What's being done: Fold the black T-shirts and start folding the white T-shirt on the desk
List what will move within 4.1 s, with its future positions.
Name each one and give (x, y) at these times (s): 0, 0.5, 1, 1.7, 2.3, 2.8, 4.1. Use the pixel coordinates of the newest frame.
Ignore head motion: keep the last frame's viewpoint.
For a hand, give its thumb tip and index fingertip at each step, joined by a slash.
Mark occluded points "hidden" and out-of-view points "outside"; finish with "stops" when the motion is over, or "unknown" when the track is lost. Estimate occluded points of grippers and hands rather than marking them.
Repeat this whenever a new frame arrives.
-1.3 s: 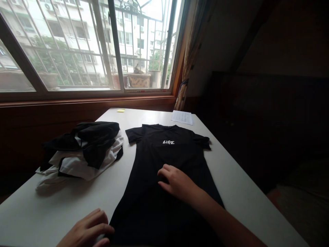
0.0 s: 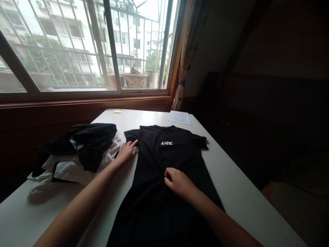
left hand: (136, 148)/(137, 141) (135, 130)/(136, 126) (140, 138)/(140, 126) (142, 152)/(141, 150) (137, 146)/(136, 147) (135, 140)/(133, 141) (131, 168)/(130, 166)
right hand: (167, 179)/(167, 180) (165, 171)/(166, 173) (168, 175)/(163, 174) (138, 195)/(141, 197) (135, 206)/(137, 201) (122, 239)/(112, 225) (175, 185)/(169, 171)

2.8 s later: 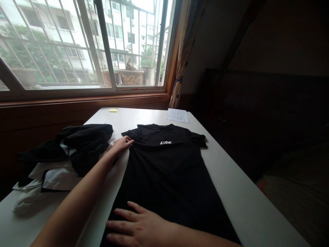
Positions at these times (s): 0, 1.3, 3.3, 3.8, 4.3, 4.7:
left hand: (133, 141)/(131, 141) (129, 171)/(129, 169) unknown
right hand: outside/(111, 238) (177, 188)/(170, 174) outside outside (233, 218)/(229, 216) (232, 209)/(225, 205)

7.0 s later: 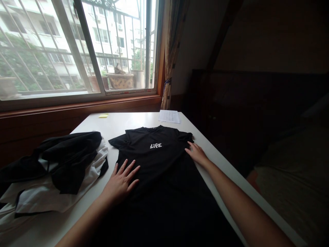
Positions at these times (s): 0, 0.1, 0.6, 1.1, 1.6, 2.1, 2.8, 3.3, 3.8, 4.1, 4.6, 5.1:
black T-shirt with white LIFE print: (156, 170) (156, 171) (157, 171) (158, 171) (160, 171) (163, 170) (164, 170) (165, 170) (165, 170) (164, 169) (165, 171) (164, 172)
right hand: (187, 149)/(188, 143) (188, 153)/(189, 146) (198, 172)/(197, 166) (192, 151)/(192, 150) (194, 148)/(193, 148) (195, 148)/(197, 150) (197, 148)/(198, 149) (198, 146)/(197, 144) (184, 151)/(184, 145) (183, 152)/(184, 145) (184, 157)/(183, 149) (185, 174)/(182, 162)

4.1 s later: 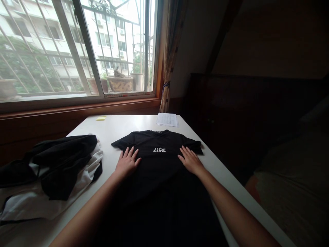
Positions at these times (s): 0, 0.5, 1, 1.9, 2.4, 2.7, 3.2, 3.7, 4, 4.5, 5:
black T-shirt with white LIFE print: (159, 174) (160, 176) (159, 178) (152, 190) (157, 211) (160, 217) (166, 230) (164, 221) (163, 221) (163, 220) (162, 216)
left hand: (140, 159)/(137, 150) (127, 171)/(131, 162) (114, 186)/(119, 173) (82, 236)/(92, 207) unknown
right hand: (179, 157)/(180, 149) (180, 162)/(180, 153) (180, 180)/(178, 168) (197, 200)/(186, 190) (228, 237)/(214, 233) unknown

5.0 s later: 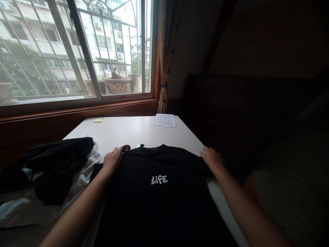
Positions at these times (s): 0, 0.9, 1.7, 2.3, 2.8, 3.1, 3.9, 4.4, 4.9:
black T-shirt with white LIFE print: (160, 218) (158, 213) (158, 214) (158, 213) (158, 211) (156, 211) (154, 210) (157, 210) (157, 211)
left hand: (123, 153)/(122, 151) (144, 156)/(142, 147) (144, 156)/(142, 146) (144, 151)/(142, 143) (106, 159)/(105, 153) (106, 162)/(102, 163) (115, 148)/(115, 142) (114, 180)/(116, 164) (107, 191)/(114, 189)
right hand: (201, 152)/(203, 152) (166, 153)/(166, 146) (197, 159)/(201, 159) (189, 151)/(185, 149) (135, 171)/(137, 160) (110, 197)/(113, 177) (114, 197)/(107, 190) (136, 165)/(137, 155) (144, 161)/(142, 157)

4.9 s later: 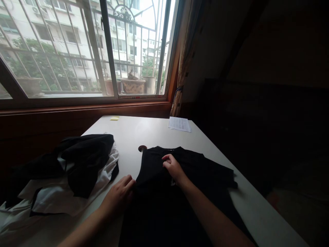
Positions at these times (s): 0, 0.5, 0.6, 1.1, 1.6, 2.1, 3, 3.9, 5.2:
black T-shirt with white LIFE print: (179, 220) (177, 217) (177, 216) (176, 212) (176, 213) (177, 212) (176, 213) (177, 215) (175, 209)
left hand: (129, 191)/(135, 189) (129, 190)/(134, 190) (128, 191)/(134, 190) (129, 194)/(139, 190) (128, 194)/(137, 184) (136, 206)/(144, 194) (140, 214)/(153, 205) (136, 157)/(137, 157) (139, 149)/(140, 149)
right hand: (164, 164)/(162, 160) (146, 152)/(146, 146) (144, 153)/(143, 148) (141, 152)/(138, 149) (144, 155)/(141, 155) (136, 165)/(136, 153) (142, 153)/(141, 147) (156, 148)/(156, 143) (161, 147)/(158, 147)

